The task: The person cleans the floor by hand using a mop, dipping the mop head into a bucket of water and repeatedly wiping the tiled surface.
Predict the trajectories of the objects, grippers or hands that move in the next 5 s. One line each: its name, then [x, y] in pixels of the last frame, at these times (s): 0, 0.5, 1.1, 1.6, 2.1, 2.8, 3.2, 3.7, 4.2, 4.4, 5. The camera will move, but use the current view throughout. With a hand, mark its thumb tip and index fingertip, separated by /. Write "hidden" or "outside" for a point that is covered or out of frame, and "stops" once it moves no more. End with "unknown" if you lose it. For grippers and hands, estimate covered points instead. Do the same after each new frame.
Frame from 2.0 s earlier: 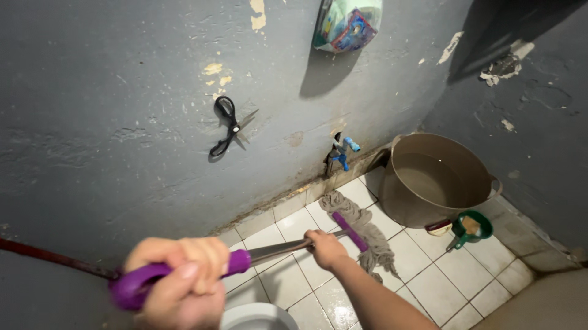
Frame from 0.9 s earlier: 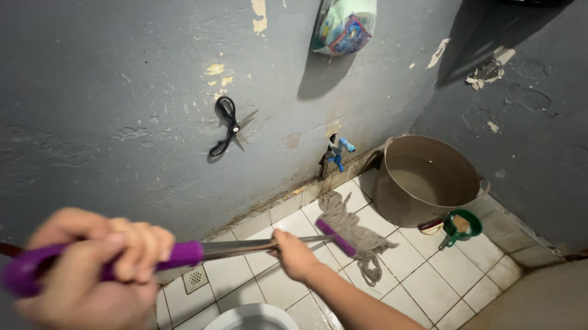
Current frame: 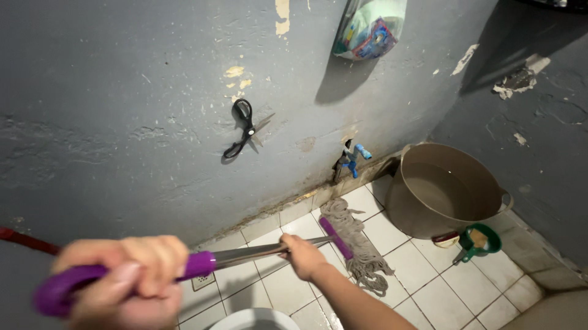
string mop with purple and metal handle: [274, 248] [310, 234] [306, 236] [239, 245] [190, 273] [260, 243] [313, 239] [291, 249] [252, 264] [255, 264] [304, 252]
left hand: [138, 265]/[124, 270] [241, 242]/[237, 246] [230, 243]/[227, 252] [32, 226]/[31, 250] unknown
right hand: [282, 253]/[284, 247] [316, 242]/[318, 234] [311, 242]/[313, 231] [241, 251]/[250, 246] [194, 283]/[200, 272] [260, 255]/[268, 247] [311, 249]/[318, 244] [291, 259]/[299, 252] [253, 274]/[262, 269] [254, 273]/[261, 268] [300, 259]/[305, 257]

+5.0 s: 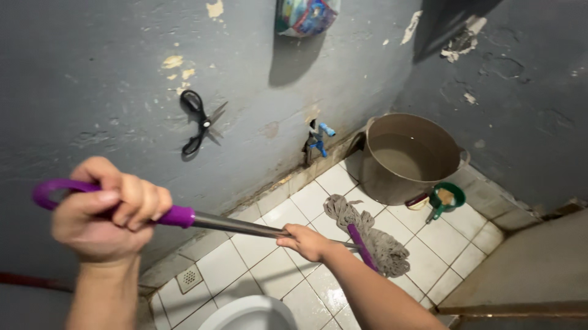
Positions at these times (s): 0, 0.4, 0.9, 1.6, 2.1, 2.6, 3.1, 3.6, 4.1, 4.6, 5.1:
string mop with purple and metal handle: [276, 233] [330, 223] [363, 223] [289, 232] [298, 249] [338, 245] [383, 237] [376, 239] [318, 237] [303, 241] [331, 236]
left hand: [105, 193]/[108, 201] [235, 185]/[231, 187] [303, 199]/[298, 201] [122, 180]/[121, 196] [107, 211]/[112, 220] [215, 223]/[218, 224] [334, 234]/[329, 233] [331, 240]/[324, 240] [232, 209]/[227, 215] [182, 216]/[182, 219] [247, 222]/[245, 222]
right hand: [277, 242]/[284, 239] [328, 235]/[334, 230] [360, 235]/[364, 231] [288, 247]/[297, 246] [297, 260]/[305, 258] [337, 255]/[341, 251] [380, 244]/[386, 236] [374, 245]/[378, 238] [315, 243]/[320, 242] [296, 245]/[301, 248] [331, 244]/[332, 246]

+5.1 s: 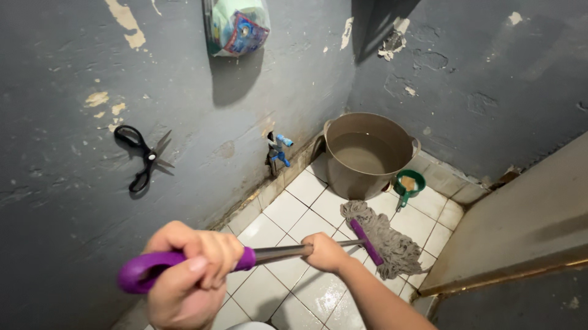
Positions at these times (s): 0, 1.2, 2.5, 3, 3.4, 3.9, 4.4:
string mop with purple and metal handle: [298, 250] [362, 243] [253, 254] [294, 232] [317, 241] [242, 263] [178, 297]
left hand: [195, 260]/[193, 260] [345, 259]/[336, 260] [95, 254]/[108, 258] [214, 217]/[213, 221] [235, 236]/[230, 245] [26, 298]/[28, 318] outside
right hand: [304, 255]/[306, 257] [366, 244]/[364, 237] [264, 262]/[266, 261] [304, 238]/[306, 239] [322, 248]/[325, 238] [248, 269]/[252, 256] [188, 306]/[196, 291]

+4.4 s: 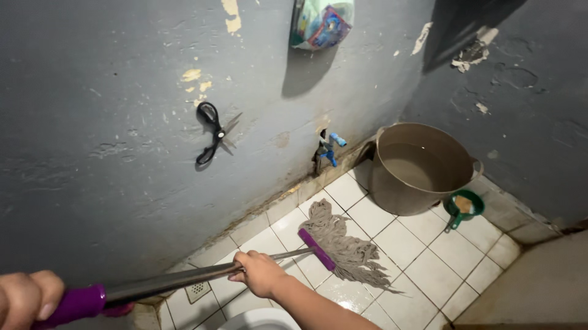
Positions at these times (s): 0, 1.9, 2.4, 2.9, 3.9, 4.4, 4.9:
string mop with purple and metal handle: [228, 269] [222, 262] [216, 272] [286, 238] [246, 217] [181, 283] [191, 286]
right hand: [230, 279]/[237, 266] [225, 271]/[229, 258] [221, 281]/[228, 269] [296, 244]/[296, 236] [255, 232]/[259, 224] [187, 288]/[192, 276] [198, 290]/[202, 282]

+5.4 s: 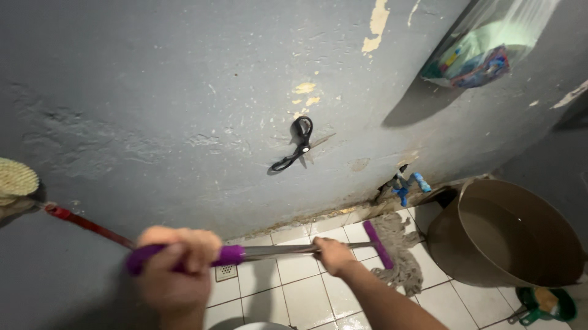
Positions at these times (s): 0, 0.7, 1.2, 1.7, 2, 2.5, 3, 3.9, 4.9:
string mop with purple and metal handle: [308, 248] [325, 243] [260, 267] [207, 283] [221, 285] [312, 283] [373, 292] [274, 311] [368, 307]
left hand: [174, 248]/[179, 249] [214, 234]/[212, 244] [33, 250]/[33, 282] unknown
right hand: [313, 254]/[315, 248] [326, 248]/[330, 239] [259, 271]/[266, 260] [208, 294]/[214, 279] [220, 295]/[231, 286] [301, 285]/[308, 278] [359, 288]/[364, 283] [269, 319]/[282, 313] [354, 301]/[353, 301]

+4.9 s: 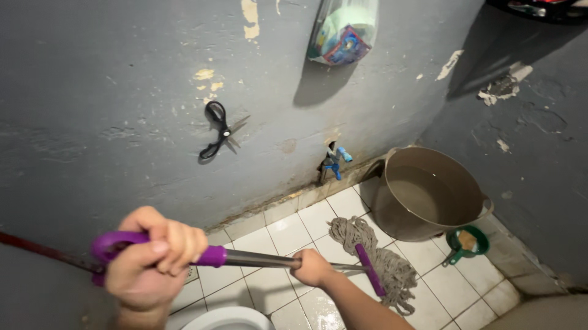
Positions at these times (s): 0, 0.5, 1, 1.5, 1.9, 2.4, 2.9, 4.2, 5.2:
string mop with purple and metal handle: [288, 263] [314, 252] [280, 260] [237, 260] [262, 260] [327, 265] [378, 264] [288, 262] [409, 265]
left hand: [156, 245]/[155, 248] [224, 233]/[218, 234] [129, 237]/[127, 241] unknown
right hand: [294, 271]/[294, 271] [315, 261]/[320, 258] [284, 266]/[288, 265] [241, 266]/[243, 264] [265, 268]/[268, 266] [326, 270]/[327, 270] [369, 268]/[373, 267] [287, 268]/[290, 270] [407, 275]/[409, 271]

